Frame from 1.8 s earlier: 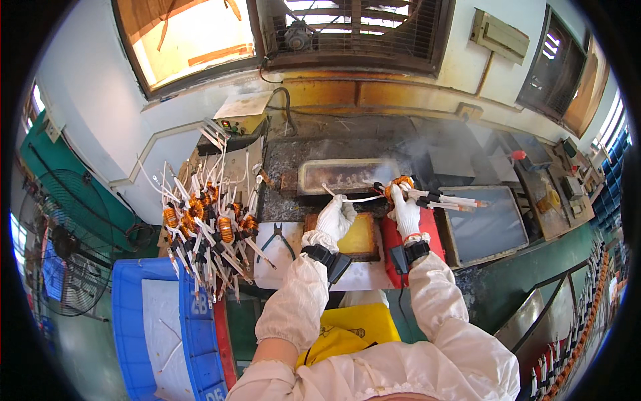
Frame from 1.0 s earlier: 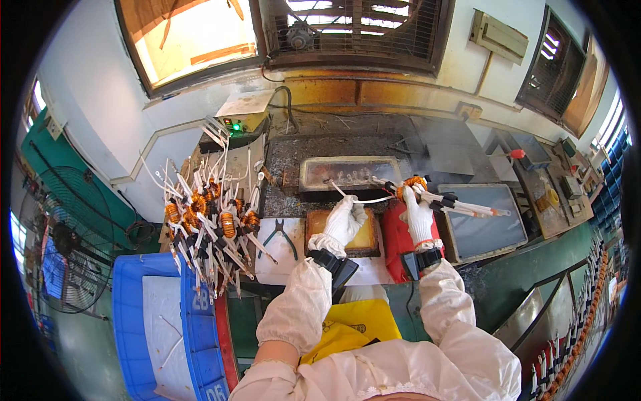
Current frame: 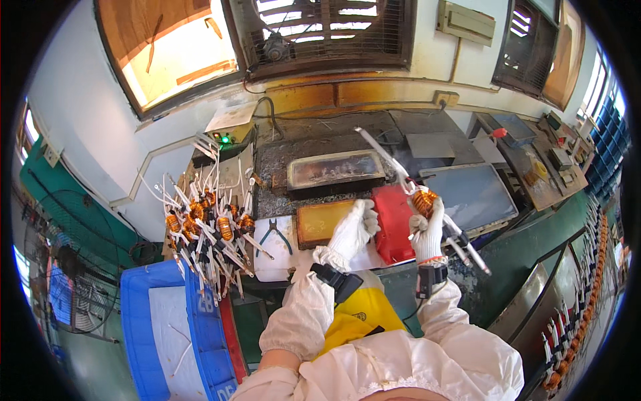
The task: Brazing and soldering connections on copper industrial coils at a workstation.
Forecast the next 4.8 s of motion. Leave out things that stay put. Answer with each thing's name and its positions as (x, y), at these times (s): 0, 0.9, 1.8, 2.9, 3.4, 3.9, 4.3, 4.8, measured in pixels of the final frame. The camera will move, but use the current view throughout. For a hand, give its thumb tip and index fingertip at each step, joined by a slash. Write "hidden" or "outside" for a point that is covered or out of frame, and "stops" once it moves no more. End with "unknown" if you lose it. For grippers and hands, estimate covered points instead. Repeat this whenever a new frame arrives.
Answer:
copper toroidal coil with white leads: (425, 203) (435, 246) (424, 238) (425, 256) (413, 253) (409, 261) (408, 261) (417, 269)
left hand: (356, 202)/(370, 204) (421, 243)/(439, 248) (425, 256)/(427, 249) (424, 277)/(423, 252) (414, 276)/(415, 259) (413, 282)/(411, 260) (412, 285)/(410, 265) (410, 287)/(405, 270)
right hand: (438, 197)/(425, 194) (452, 252)/(444, 244) (430, 274)/(419, 281) (450, 247)/(453, 227) (473, 243)/(467, 246) (457, 245)/(452, 250) (457, 245)/(453, 251) (495, 227)/(489, 230)

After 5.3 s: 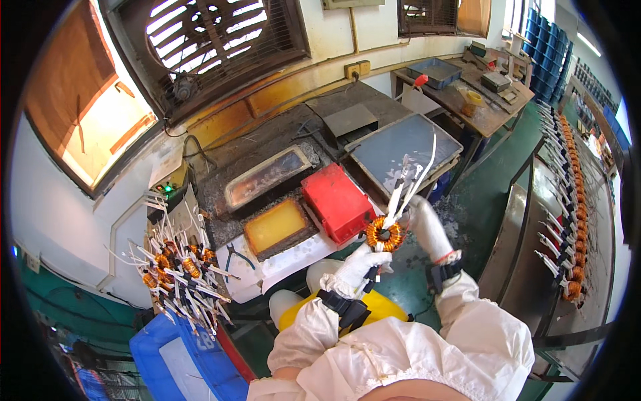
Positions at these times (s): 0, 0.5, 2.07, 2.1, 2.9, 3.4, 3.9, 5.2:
copper toroidal coil with white leads: (385, 234) (388, 238) (393, 255) (393, 255) (339, 224) (216, 259) (204, 251) (185, 242)
left hand: (388, 255)/(389, 247) (394, 256)/(395, 251) (394, 274)/(379, 261) (393, 274)/(379, 261) (365, 239)/(362, 235) (244, 264)/(245, 260) (227, 258)/(232, 262) (218, 259)/(205, 254)
right hand: (412, 195)/(398, 197) (397, 219)/(386, 219) (437, 158)/(433, 152) (436, 161)/(434, 156) (442, 178)/(443, 173) (342, 191)/(340, 189) (334, 196)/(333, 197) (334, 195)/(334, 197)

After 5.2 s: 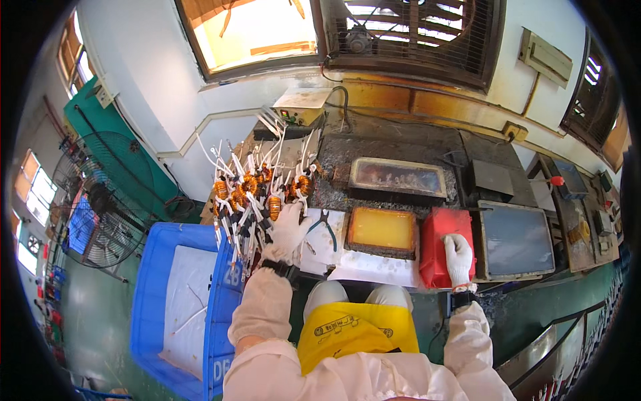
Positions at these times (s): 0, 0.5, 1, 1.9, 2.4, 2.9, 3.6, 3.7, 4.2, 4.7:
left hand: (309, 219)/(299, 205) (213, 288)/(204, 281) (208, 304)/(205, 307) (220, 278)/(213, 278) (216, 283)/(210, 283) (208, 300)/(202, 296) (215, 308)/(212, 307) (215, 309)/(212, 308) (212, 309)/(209, 308) (210, 306)/(204, 305)

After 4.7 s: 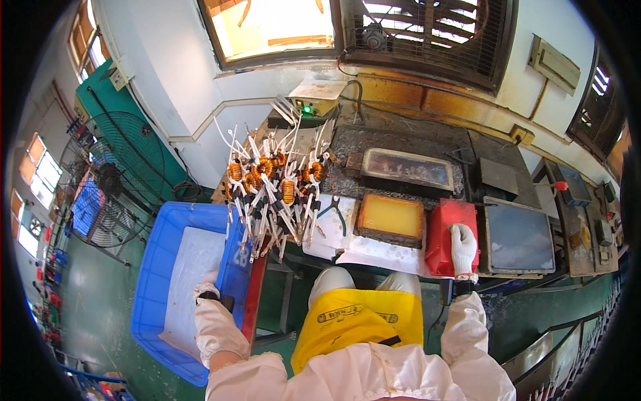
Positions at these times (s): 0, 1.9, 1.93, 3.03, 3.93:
copper toroidal coil with white leads: hidden (414, 324) (408, 321) (432, 290) (421, 286)
left hand: (215, 288)/(208, 287) (328, 263)/(324, 268) (331, 263)/(325, 268) (332, 262)/(337, 251) (373, 281)/(376, 267)
right hand: (455, 228)/(452, 228) (419, 280)/(405, 262) (405, 301)/(398, 271) (415, 300)/(415, 279) (399, 303)/(408, 283)

